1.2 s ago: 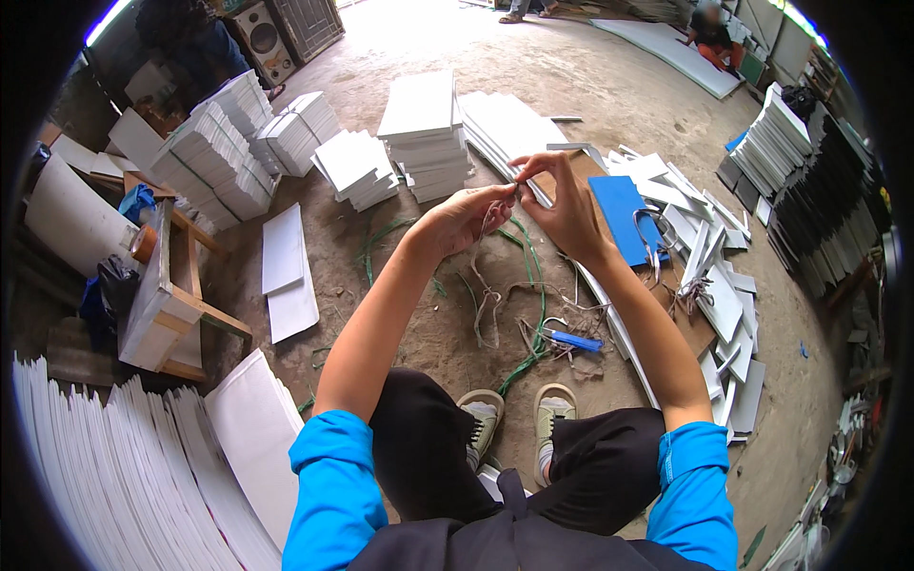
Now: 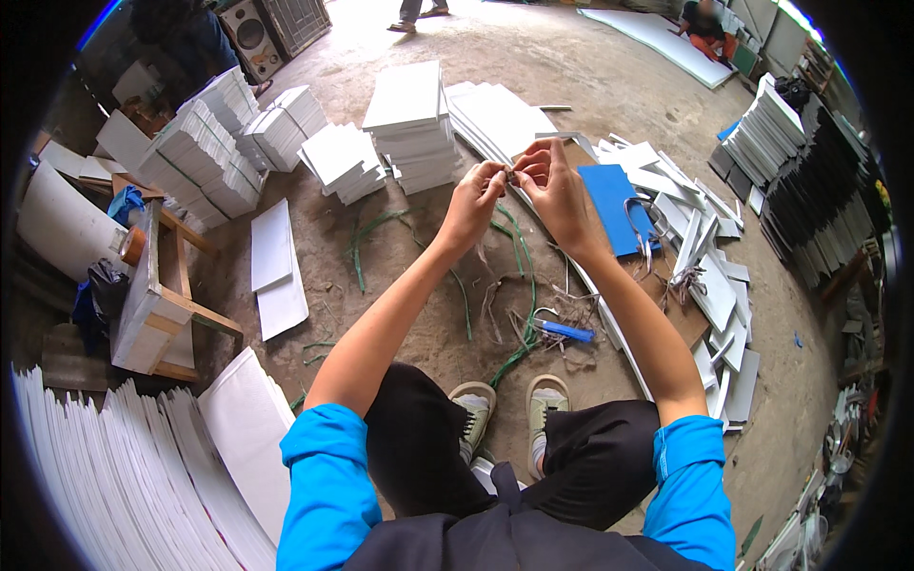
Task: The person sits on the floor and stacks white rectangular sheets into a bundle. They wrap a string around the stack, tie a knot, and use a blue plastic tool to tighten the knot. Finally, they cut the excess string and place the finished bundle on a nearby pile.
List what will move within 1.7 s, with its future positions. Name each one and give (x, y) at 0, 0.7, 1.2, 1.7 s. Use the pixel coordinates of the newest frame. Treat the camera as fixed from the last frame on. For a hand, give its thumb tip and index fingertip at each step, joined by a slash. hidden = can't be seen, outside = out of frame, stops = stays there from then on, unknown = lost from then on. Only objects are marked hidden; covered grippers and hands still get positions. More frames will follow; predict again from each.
left hand: (505, 175)/(509, 172) (511, 181)/(507, 177) (498, 173)/(500, 175) (503, 182)/(497, 193)
right hand: (523, 173)/(533, 150) (525, 180)/(527, 163) (512, 188)/(524, 165) (512, 195)/(515, 185)

